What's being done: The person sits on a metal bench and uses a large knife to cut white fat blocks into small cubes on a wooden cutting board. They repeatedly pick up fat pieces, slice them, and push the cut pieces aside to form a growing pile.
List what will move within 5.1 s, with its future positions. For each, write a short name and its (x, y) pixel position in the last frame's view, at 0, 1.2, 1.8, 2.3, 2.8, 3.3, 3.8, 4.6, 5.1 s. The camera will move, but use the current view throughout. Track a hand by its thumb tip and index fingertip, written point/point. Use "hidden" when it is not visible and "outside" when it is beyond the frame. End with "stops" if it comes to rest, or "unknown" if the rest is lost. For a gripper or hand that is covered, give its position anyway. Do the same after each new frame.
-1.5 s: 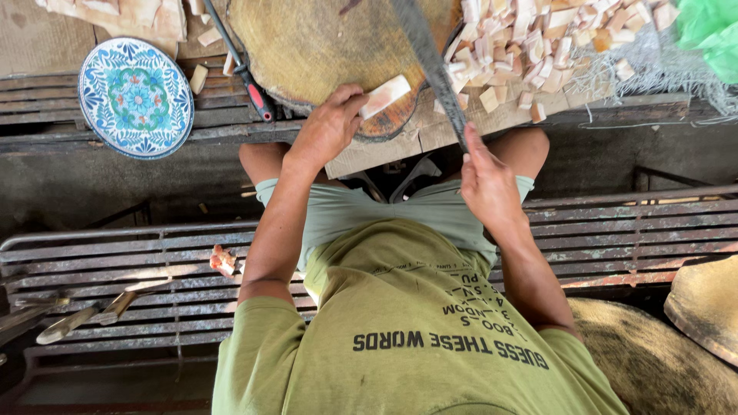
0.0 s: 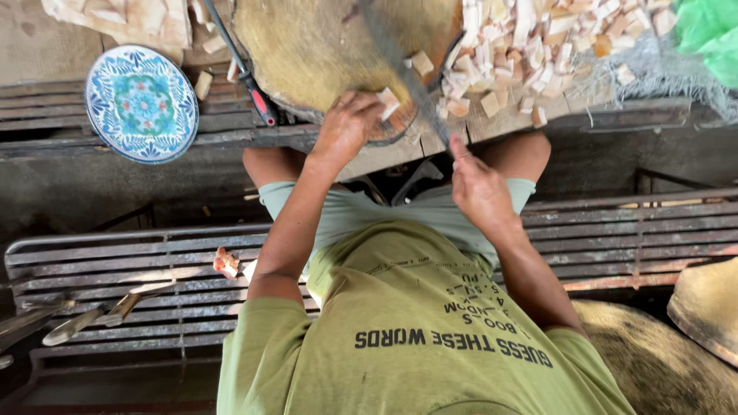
large machete-style knife: (413, 86) (483, 56) (506, 79) (465, 75) (445, 76) (424, 73) (417, 78) (398, 83) (494, 52)
white fat strip: hidden hidden (403, 91) (395, 95) (391, 95) (387, 89) (383, 92) (384, 89) hidden
right hand: (457, 168)/(454, 136) (495, 129)/(501, 94) (503, 151)/(520, 119) (484, 161)/(492, 126) (477, 167)/(482, 130) (466, 161)/(466, 126) (458, 166)/(458, 129) (455, 184)/(455, 151) (504, 135)/(515, 104)

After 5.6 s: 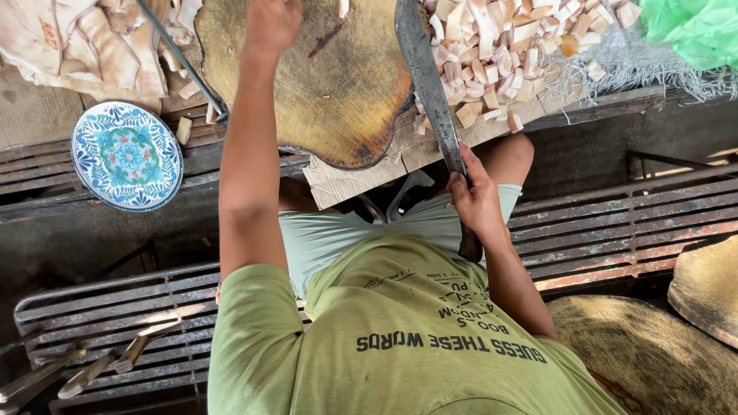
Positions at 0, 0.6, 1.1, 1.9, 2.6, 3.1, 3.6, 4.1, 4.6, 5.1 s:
large machete-style knife: (436, 104) (412, 117) (382, 118) (447, 109) (381, 113) (378, 112) (365, 145) (432, 81) (379, 76) (387, 53)
left hand: (299, 8)/outside (359, 144)/(357, 112) (358, 138)/(350, 110) (356, 142)/(347, 123) (356, 146)/(344, 125) (358, 149)/(340, 127) (338, 149)/(321, 133) (336, 124)/(319, 103) (291, 89)/(269, 71) (222, 94)/(213, 101)
right hand: (455, 175)/(459, 142) (446, 183)/(447, 152) (432, 193)/(426, 159) (456, 185)/(467, 153) (434, 191)/(428, 162) (432, 197)/(426, 165) (436, 202)/(430, 171) (441, 127)/(452, 94) (412, 143)/(406, 136) (395, 158)/(396, 155)

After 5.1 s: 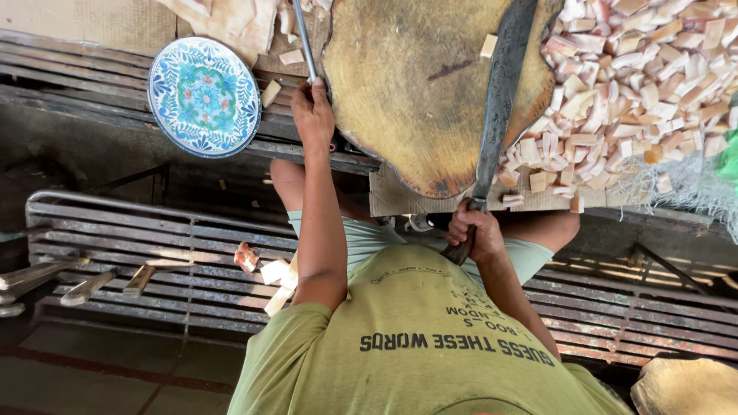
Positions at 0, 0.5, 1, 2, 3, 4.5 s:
large machete-style knife: (498, 115) (501, 102) (632, 122) (435, 147) (516, 127) (491, 128)
honing steel with red and black handle: (307, 48) (303, 58) (454, 146) (495, 157) (565, 159) (524, 142)
left hand: (318, 82)/(305, 84) (320, 115)/(315, 121) (390, 227)/(381, 221) (435, 219)/(426, 216) (451, 234)/(445, 230) (442, 223)/(434, 221)
right hand: (462, 214)/(462, 209) (458, 211)/(461, 204) (519, 201)/(528, 194) (469, 249)/(476, 240) (499, 255)/(507, 250) (486, 254)/(491, 251)

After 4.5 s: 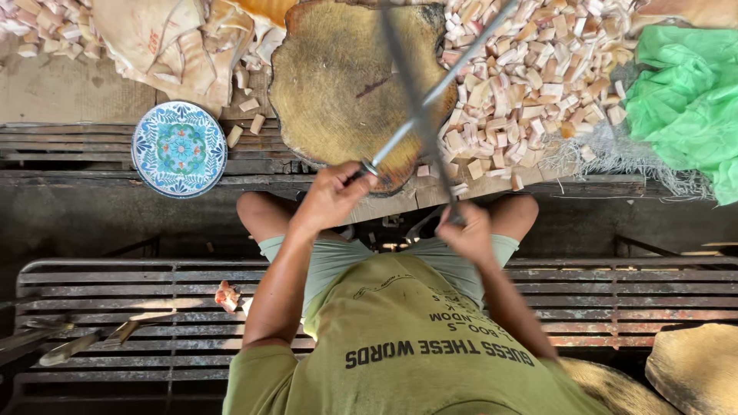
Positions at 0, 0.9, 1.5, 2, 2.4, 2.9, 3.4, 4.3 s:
large machete-style knife: (417, 110) (518, 136) (376, 150) (579, 85) (402, 135) (545, 177) (389, 151) (430, 101)
honing steel with red and black handle: (429, 99) (387, 130) (424, 97) (431, 113) (439, 87) (398, 129) (443, 96) (404, 113)
left hand: (378, 181)/(374, 184) (342, 204)/(340, 206) (376, 175)/(374, 177) (359, 200)/(355, 202) (384, 172)/(382, 173) (347, 205)/(339, 206) (384, 179)/(379, 182) (358, 176)/(358, 175)
right hand: (444, 224)/(447, 219) (517, 166)/(524, 162) (424, 231)/(428, 223) (544, 167)/(549, 163) (430, 229)/(436, 223) (529, 181)/(537, 176) (426, 232)/(431, 225) (428, 203)/(430, 200)

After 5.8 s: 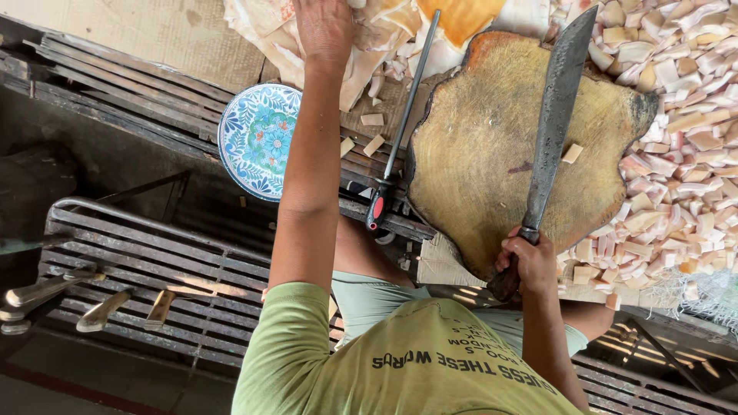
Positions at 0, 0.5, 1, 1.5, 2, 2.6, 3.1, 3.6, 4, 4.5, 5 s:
large machete-style knife: (551, 138) (544, 139) (552, 151) (556, 179) (556, 198) (570, 199) (579, 208) (645, 280) (578, 264) outside (564, 282)
white fat slab with pink streaks: hidden hidden hidden (386, 95) (382, 119) (349, 105) (402, 141) (521, 194) (524, 198) stops
folded sheet of pork skin and fat: hidden hidden hidden (341, 146) (369, 172) (352, 179) (416, 257) stops
right hand: (510, 242)/(512, 234) (508, 242)/(512, 237) (511, 250)/(515, 243) (519, 265)/(523, 252) (530, 276)/(533, 264) (543, 276)/(543, 272) (552, 281)/(548, 279) (602, 341)/(599, 340) (569, 339)/(578, 336) outside (568, 358)/(577, 362)

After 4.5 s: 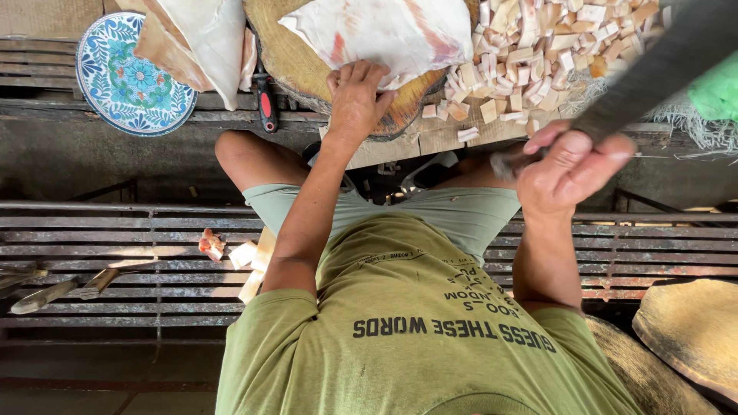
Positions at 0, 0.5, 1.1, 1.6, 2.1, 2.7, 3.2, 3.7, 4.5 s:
large machete-style knife: (646, 81) (440, 99) (407, 89) (404, 85) (433, 69) (480, 82) (512, 94) (406, 98) (514, 50)
white fat slab with pink streaks: (381, 32) (384, 34) (381, 68) (385, 66) (430, 48) (430, 48) (440, 59) outside (389, 31)
white fat piece with red spot: hidden hidden hidden hidden (340, 49) (339, 38) (338, 31) (335, 17) outside
left hand: (394, 98)/(386, 72) (389, 83)/(389, 69) (380, 129)/(378, 115) (379, 130)/(375, 114) (327, 62)/(329, 51) unknown
right hand: (545, 140)/(548, 142) (468, 172)/(479, 174) (446, 158)/(457, 158) (447, 154)/(455, 149) (458, 146)/(469, 146) (472, 158)/(473, 167) (497, 168)/(514, 139) (440, 166)/(441, 132) (512, 113)/(527, 75)

